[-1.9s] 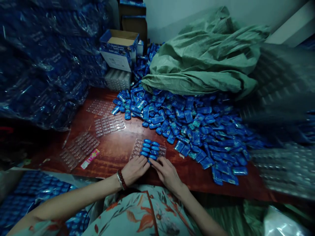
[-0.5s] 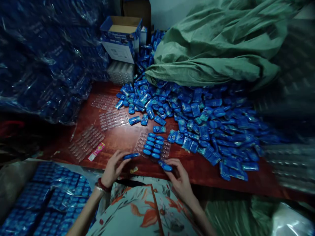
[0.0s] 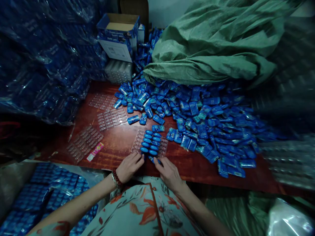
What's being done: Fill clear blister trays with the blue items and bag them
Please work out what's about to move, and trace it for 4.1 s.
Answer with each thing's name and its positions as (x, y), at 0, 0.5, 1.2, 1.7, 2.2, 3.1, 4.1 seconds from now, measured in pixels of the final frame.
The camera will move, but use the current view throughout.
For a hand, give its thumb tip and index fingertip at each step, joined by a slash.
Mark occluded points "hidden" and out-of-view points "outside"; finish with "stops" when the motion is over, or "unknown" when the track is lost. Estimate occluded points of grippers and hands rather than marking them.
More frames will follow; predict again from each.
small blue packet: (154, 159) (152, 156) (155, 153) stops
small blue packet: hidden hidden hidden hidden hidden (143, 111) (137, 125)
left hand: (141, 162)/(146, 158) (133, 153)/(139, 146) (131, 131)/(132, 132) (131, 152)/(133, 152) (130, 138)/(132, 138) (145, 121)/(143, 113) (132, 133)/(134, 130)
right hand: (160, 165)/(151, 159) (152, 162)/(149, 152) (165, 143)/(163, 144) (161, 158)/(160, 154) (166, 148)/(164, 145) (159, 122)/(159, 113) (171, 138)/(170, 135)

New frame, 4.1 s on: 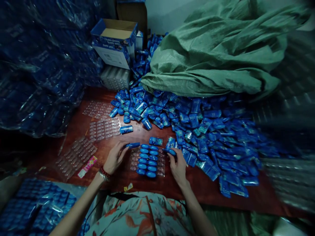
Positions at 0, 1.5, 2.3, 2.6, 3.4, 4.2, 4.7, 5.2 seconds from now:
small blue packet: (133, 145) (132, 146) (139, 144) (137, 146) (137, 146) hidden hidden hidden
small blue packet: (170, 151) (163, 149) (165, 141) (166, 140) hidden hidden hidden hidden
left hand: (127, 148)/(130, 145) (130, 148)/(139, 146) (140, 139)/(141, 135) (159, 122)/(161, 113) (135, 132)/(139, 127) (121, 161)/(119, 150) (126, 157)/(128, 145) (127, 164)/(123, 148)
right hand: (170, 154)/(169, 150) (166, 151)/(162, 148) (168, 147)/(162, 141) (168, 122)/(166, 119) (175, 144)/(168, 135) (175, 171)/(176, 161) (129, 159)/(125, 148) (172, 165)/(170, 156)

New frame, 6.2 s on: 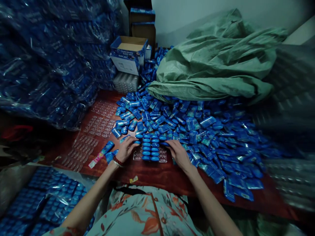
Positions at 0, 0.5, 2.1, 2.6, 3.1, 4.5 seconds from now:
right hand: (170, 146)/(163, 142) (165, 146)/(159, 142) (169, 153)/(161, 148) (171, 149)/(165, 146) (165, 150)/(160, 146) (166, 155)/(160, 152)

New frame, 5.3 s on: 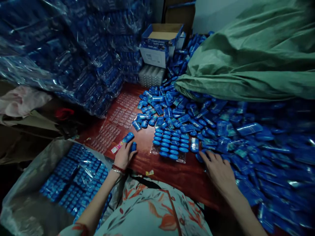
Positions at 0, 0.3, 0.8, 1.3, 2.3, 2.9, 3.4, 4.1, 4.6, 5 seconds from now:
clear blister tray with blue items: (170, 144) (170, 144) (170, 144) (170, 144) (170, 144) (170, 144) (171, 142) (154, 148) (122, 143) (110, 128)
clear blister tray: (104, 138) (104, 138) (104, 138) (104, 138) (104, 138) (104, 138) (104, 138) (104, 138) (95, 140) (127, 147)
small blue packet: (133, 147) (139, 148) (146, 147) (154, 149) (157, 145) (157, 145) (157, 145) hidden hidden hidden
small blue packet: (200, 157) (212, 163) (186, 154) (183, 156) (183, 154) (183, 154) (183, 154) hidden hidden hidden
small blue packet: (128, 138) (128, 138) (128, 138) (128, 138) (132, 137) (154, 151) (156, 149) hidden hidden hidden
small blue packet: hidden hidden (204, 155) (204, 155) (198, 154) (186, 163) (182, 158) hidden hidden hidden
left hand: (135, 150)/(133, 142) (141, 150)/(141, 143) (146, 149)/(147, 144) (151, 151)/(155, 147) (133, 140)/(132, 136) (151, 153)/(157, 150) (154, 152)/(161, 150) (126, 147)/(124, 138) (95, 143)/(88, 149) unknown
right hand: (210, 162)/(200, 152) (210, 166)/(207, 159) (192, 162)/(182, 153) (189, 161)/(180, 155) (209, 160)/(197, 151) (193, 167)/(187, 159) (182, 163)/(179, 162) (162, 169)/(159, 161) (130, 160)/(129, 156) (116, 142)/(116, 133)

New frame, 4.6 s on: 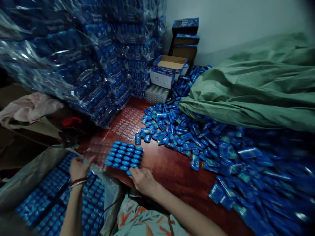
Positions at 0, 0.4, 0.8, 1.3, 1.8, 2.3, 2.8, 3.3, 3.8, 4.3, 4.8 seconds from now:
clear blister tray with blue items: (124, 157) (113, 140) stops
clear blister tray: (96, 151) (129, 162) (165, 173) (175, 174) (175, 176) (175, 176) (176, 181) (175, 180) (176, 180) (173, 179) (167, 176)
small blue packet: hidden hidden hidden hidden (183, 150) (182, 159) (184, 163) (187, 162) (195, 162) (191, 159) (187, 156)
small blue packet: hidden hidden hidden hidden (192, 152) (196, 165) (195, 168) (194, 167) stops
right hand: (131, 176)/(130, 172) (119, 155)/(119, 145) (181, 150)/(179, 142) (192, 150)/(188, 145) (185, 154)/(185, 148) (190, 172)/(184, 165) (188, 176)/(178, 166) (187, 172)/(180, 163) (189, 174)/(179, 164) (186, 175)/(177, 164) (182, 153)/(178, 151)

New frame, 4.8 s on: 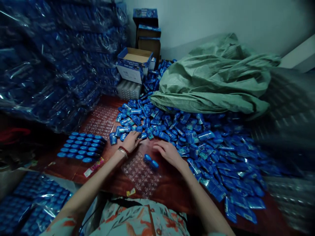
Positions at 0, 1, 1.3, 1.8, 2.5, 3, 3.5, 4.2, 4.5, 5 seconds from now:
clear blister tray: (142, 172) (142, 172) (148, 166) (148, 163) (149, 164) (152, 166) stops
small blue packet: (142, 136) (144, 162) (147, 159) (148, 152) (149, 155) stops
small blue packet: hidden (155, 169) (154, 161) (153, 157) (156, 155) (158, 154) (157, 160) stops
small blue packet: hidden hidden hidden hidden hidden (140, 131) (141, 143) (144, 165) (146, 165) (146, 164)
small blue packet: hidden hidden hidden hidden hidden hidden (158, 135) (157, 164) (155, 166) (155, 167)
left hand: (143, 139)/(143, 135) (138, 166)/(144, 162) (137, 165)/(144, 158) (139, 160)/(146, 155) (142, 161)/(147, 157) (142, 134)/(142, 128) (138, 144)/(141, 138) (138, 167)/(139, 163) (141, 169)/(148, 164) (138, 162)/(142, 155)
right hand: (155, 146)/(152, 145) (159, 176)/(155, 170) (161, 169)/(153, 163) (161, 164)/(154, 160) (152, 164)/(147, 159) (159, 153)/(155, 151) (163, 137)/(160, 130) (162, 168)/(157, 163) (160, 171)/(154, 167) (167, 165)/(166, 158)

